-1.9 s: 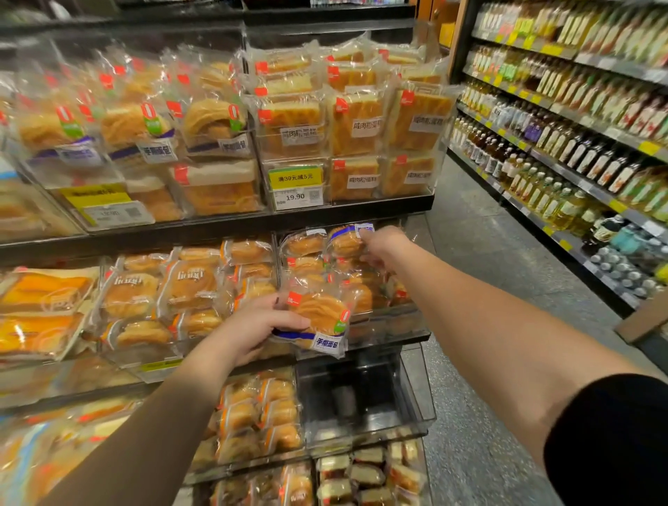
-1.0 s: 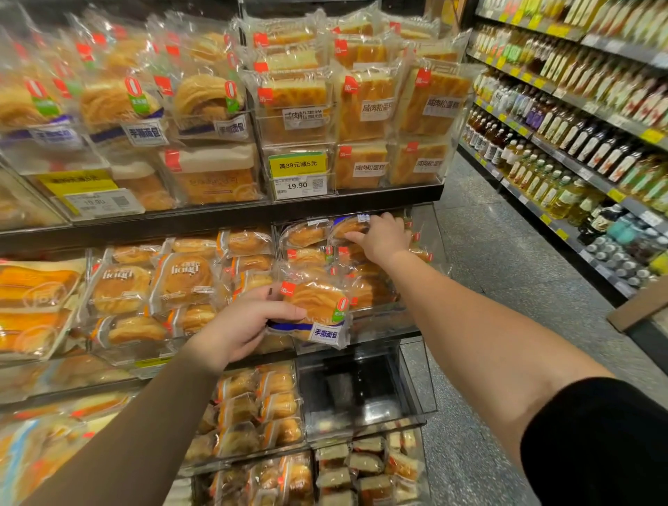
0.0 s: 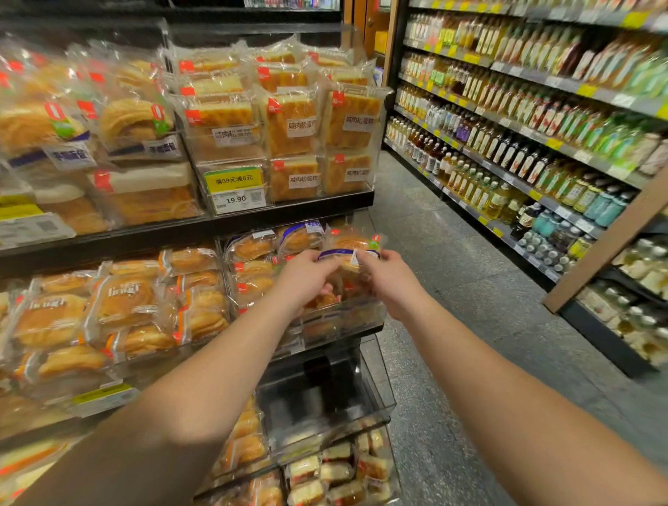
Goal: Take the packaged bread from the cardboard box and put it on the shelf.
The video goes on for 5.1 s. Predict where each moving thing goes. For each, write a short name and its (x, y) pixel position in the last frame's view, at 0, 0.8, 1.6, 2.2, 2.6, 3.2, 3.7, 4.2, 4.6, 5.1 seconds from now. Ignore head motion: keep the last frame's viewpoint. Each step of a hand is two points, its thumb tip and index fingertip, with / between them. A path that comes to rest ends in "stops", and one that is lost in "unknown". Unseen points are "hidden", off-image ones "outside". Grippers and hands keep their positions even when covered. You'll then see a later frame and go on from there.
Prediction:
packaged round bread with purple stripe: (350, 254) (340, 234) (345, 229) (344, 228) (341, 229) (350, 229) stops
left hand: (338, 253)/(328, 253) (318, 244)/(318, 249) (321, 236)/(300, 251) (331, 237)/(304, 259) (315, 232)/(301, 254) (189, 308)/(195, 309) outside unknown
right hand: (355, 247)/(372, 252) (338, 246)/(359, 228) (348, 262)/(340, 230) (358, 259)/(347, 225) (356, 256)/(344, 227) (277, 308)/(284, 287) outside outside unknown

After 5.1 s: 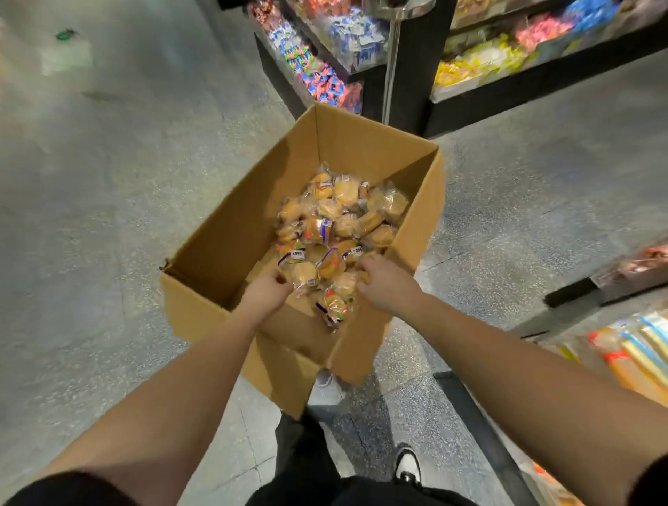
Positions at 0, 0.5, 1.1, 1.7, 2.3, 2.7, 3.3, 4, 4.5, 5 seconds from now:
packaged round bread with purple stripe: (304, 275) (304, 275) (311, 273) (282, 241) (394, 307) outside hidden hidden hidden outside
packaged round bread with purple stripe: (331, 263) (331, 263) (327, 260) (331, 237) (450, 329) outside hidden hidden hidden outside
left hand: (289, 284)/(286, 285) (293, 266)/(296, 253) (299, 288)/(308, 260) (283, 238)/(289, 243) (406, 276)/(407, 299) outside unknown
right hand: (360, 278)/(359, 267) (334, 265)/(342, 261) (325, 256)/(344, 260) (323, 231)/(350, 230) (467, 326)/(464, 319) outside unknown

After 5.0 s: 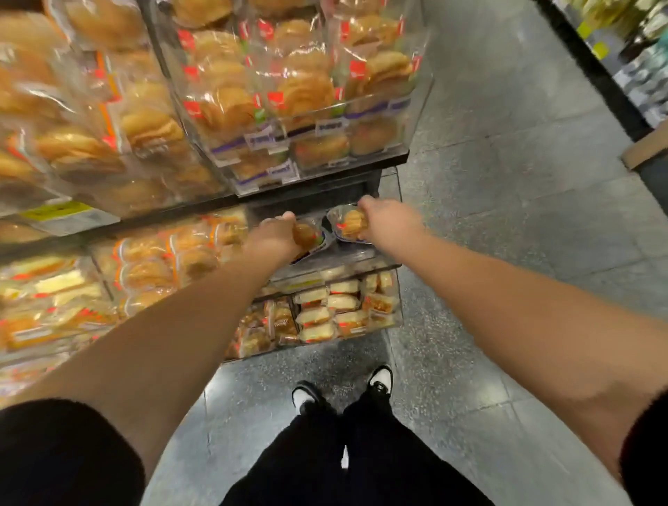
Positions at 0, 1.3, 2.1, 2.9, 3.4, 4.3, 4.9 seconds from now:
packaged round bread with purple stripe: (305, 236) (290, 222) (289, 220) (246, 259) hidden hidden hidden
packaged round bread with purple stripe: (351, 222) (330, 214) stops
left hand: (305, 242)/(291, 232) (298, 242)/(299, 246) (295, 231)/(293, 232) (167, 352)/(169, 340) outside outside outside
right hand: (363, 230)/(364, 206) (339, 218)/(368, 193) (327, 223)/(349, 207) (231, 297)/(243, 273) outside outside outside

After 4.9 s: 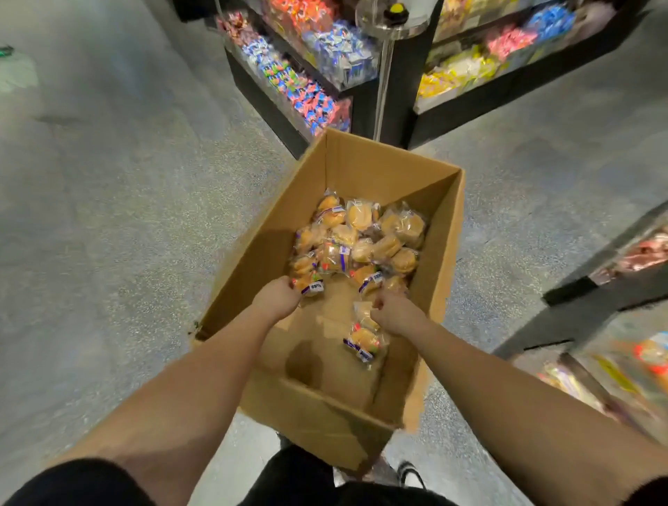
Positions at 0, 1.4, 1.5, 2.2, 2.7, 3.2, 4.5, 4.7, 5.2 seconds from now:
packaged round bread with purple stripe: (307, 284) (331, 300) (330, 302) (335, 299) outside outside outside outside outside
packaged round bread with purple stripe: (363, 341) (344, 355) (341, 356) (377, 372) outside hidden hidden hidden outside
left hand: (294, 289)/(290, 290) (337, 301)/(323, 302) (334, 308)/(326, 307) (340, 307)/(333, 285) outside unknown
right hand: (374, 311)/(375, 306) (334, 358)/(361, 363) (334, 359)/(357, 365) (368, 375)/(386, 377) outside unknown

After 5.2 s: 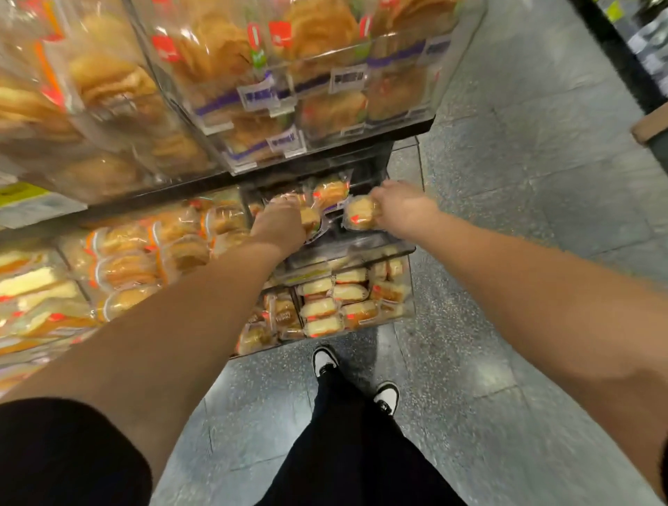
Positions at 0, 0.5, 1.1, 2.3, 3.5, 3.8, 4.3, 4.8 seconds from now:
packaged round bread with purple stripe: (361, 212) (343, 211) (328, 212) hidden hidden hidden hidden hidden
left hand: (299, 226)/(291, 210) (293, 227)/(291, 203) (290, 232)/(291, 201) (141, 357)/(137, 341) outside outside outside outside
right hand: (379, 213)/(372, 197) (360, 212)/(352, 195) (347, 208)/(334, 196) (225, 324)/(237, 295) outside outside outside outside

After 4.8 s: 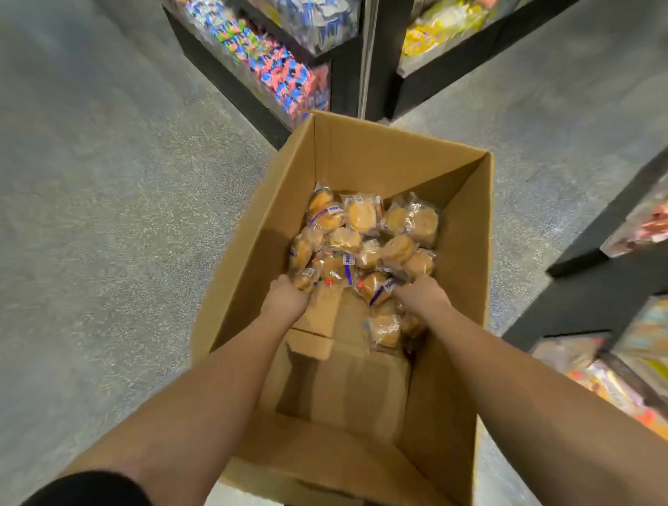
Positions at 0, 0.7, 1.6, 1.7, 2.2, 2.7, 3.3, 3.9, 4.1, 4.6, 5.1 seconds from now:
packaged round bread with purple stripe: (306, 279) (313, 255) (313, 256) (313, 257) (338, 289) (512, 454) outside hidden hidden outside outside
packaged round bread with purple stripe: (398, 249) (391, 251) (378, 262) (377, 262) (403, 309) (573, 480) outside hidden hidden outside outside
left hand: (307, 291)/(291, 285) (314, 268)/(310, 261) (326, 261)/(324, 263) (326, 263)/(319, 264) (344, 317)/(339, 287) outside/(515, 438) unknown
right hand: (397, 289)/(413, 282) (417, 266)/(393, 241) (389, 263)/(393, 263) (386, 265)/(391, 271) (420, 302)/(412, 304) (618, 478)/(587, 477) unknown

